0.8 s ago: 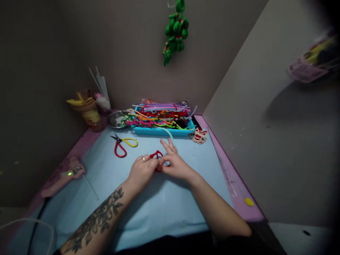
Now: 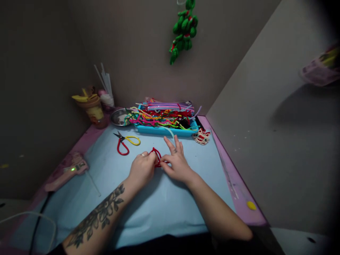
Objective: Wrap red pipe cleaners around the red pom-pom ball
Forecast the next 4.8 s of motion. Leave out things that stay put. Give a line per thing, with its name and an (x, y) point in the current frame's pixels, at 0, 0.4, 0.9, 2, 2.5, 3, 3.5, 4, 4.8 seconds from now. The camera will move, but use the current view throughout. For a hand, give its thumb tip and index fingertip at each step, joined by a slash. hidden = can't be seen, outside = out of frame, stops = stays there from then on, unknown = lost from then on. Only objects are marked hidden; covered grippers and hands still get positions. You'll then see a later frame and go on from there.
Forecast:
left hand: (153, 159)/(154, 163) (155, 160)/(156, 165) (158, 162)/(159, 166) (156, 160)/(157, 166) (155, 160)/(155, 165) (159, 162)/(158, 166) (160, 163)/(159, 168) (156, 162)/(158, 167) (156, 162)/(157, 168)

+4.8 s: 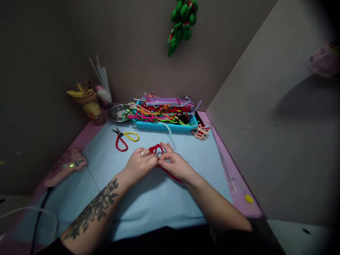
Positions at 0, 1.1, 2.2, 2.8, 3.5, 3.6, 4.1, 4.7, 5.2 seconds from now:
red pom-pom with pipe cleaner frame: (156, 152) (156, 154) (158, 161) (159, 154) (158, 153) (158, 153) (157, 159) stops
left hand: (153, 158)/(155, 164) (153, 156)/(154, 162) (154, 158)/(153, 163) (161, 163)/(159, 167) (159, 162)/(158, 167) (158, 163)/(158, 167) (153, 158)/(153, 160) (150, 149)/(151, 145) (154, 153)/(154, 156)
right hand: (157, 162)/(158, 166) (162, 159)/(159, 160) (161, 162)/(160, 162) (163, 165)/(163, 167) (163, 165)/(163, 167) (162, 165)/(163, 168) (161, 160)/(161, 162) (166, 152)/(165, 154) (166, 153)/(167, 147)

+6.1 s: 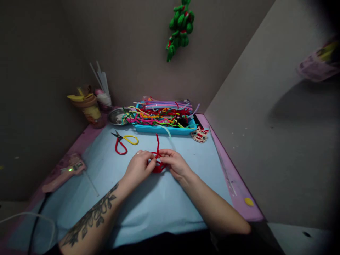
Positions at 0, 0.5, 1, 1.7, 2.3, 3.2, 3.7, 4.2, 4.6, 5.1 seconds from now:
red pom-pom with pipe cleaner frame: (157, 164) (160, 165) (160, 157) (158, 136) (164, 134) (162, 125) (157, 122) (144, 112) (141, 122) (159, 128)
left hand: (154, 159)/(154, 164) (156, 161)/(155, 165) (156, 157)/(157, 156) (158, 134)/(158, 133) (165, 128)/(162, 134) (155, 117)/(157, 122) (150, 121)/(151, 118) (141, 113)/(138, 112) (140, 108)/(136, 116) (155, 119)/(152, 124)
right hand: (158, 159)/(159, 153) (157, 156)/(159, 155) (162, 151)/(165, 148) (160, 131)/(165, 128) (165, 129)/(166, 128) (179, 113)/(174, 116) (166, 121)/(164, 119) (168, 119)/(166, 124) (167, 121)/(163, 123) (170, 119)/(169, 118)

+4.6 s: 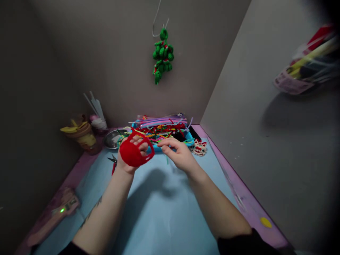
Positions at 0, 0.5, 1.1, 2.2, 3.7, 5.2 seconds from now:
red pom-pom with pipe cleaner frame: (135, 149) (155, 151) (159, 160) (159, 163) (161, 161) (161, 166)
left hand: (134, 135)/(130, 144) (150, 142)/(148, 149) (160, 150)/(156, 158) (158, 150)/(155, 157) (158, 151)/(160, 153) (158, 155)/(162, 157)
right hand: (161, 146)/(158, 147) (165, 141)/(164, 140) (158, 152)/(161, 153) (163, 154)/(156, 155) (163, 151)/(160, 153) (164, 152)/(161, 155)

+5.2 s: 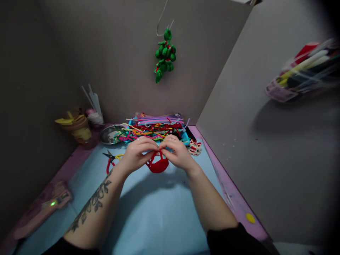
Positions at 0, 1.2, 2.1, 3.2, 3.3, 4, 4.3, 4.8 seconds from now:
red pom-pom with pipe cleaner frame: (158, 162) (155, 160) (157, 158) (162, 159) (161, 158) (161, 159) (155, 146) (153, 152)
left hand: (155, 151)/(159, 153) (155, 143)/(152, 145) (154, 150)/(155, 153) (158, 150)/(159, 153) (158, 150)/(158, 153) (159, 152)/(158, 157) (153, 143)/(153, 145) (153, 142)/(154, 145)
right hand: (161, 149)/(158, 152) (160, 149)/(156, 152) (161, 149)/(157, 152) (164, 147)/(161, 151) (163, 147)/(160, 150) (157, 150)/(160, 154) (160, 143)/(160, 145) (156, 147)/(156, 149)

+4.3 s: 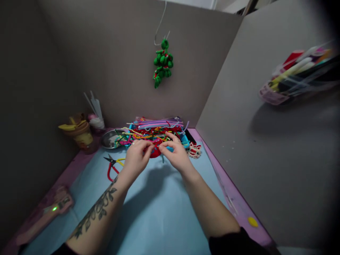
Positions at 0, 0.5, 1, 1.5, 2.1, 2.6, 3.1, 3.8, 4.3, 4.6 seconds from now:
red pom-pom with pipe cleaner frame: (155, 149) (153, 155) (152, 150) (154, 151) (157, 145) (154, 144) (157, 140) (161, 144) (155, 138) (154, 142)
left hand: (153, 146)/(153, 149) (152, 146)/(154, 149) (155, 148)/(150, 154) (156, 148)/(153, 153) (154, 151)/(152, 155) (151, 145)/(147, 149) (148, 143)/(149, 141) (151, 144)/(151, 138) stops
right hand: (160, 146)/(160, 148) (155, 151)/(155, 153) (154, 154)/(154, 156) (156, 153)/(157, 155) (156, 151)/(157, 155) (157, 149)/(157, 142) (165, 139)/(162, 135) (164, 142)/(165, 138) (173, 135)/(163, 134) (166, 141)/(159, 137)

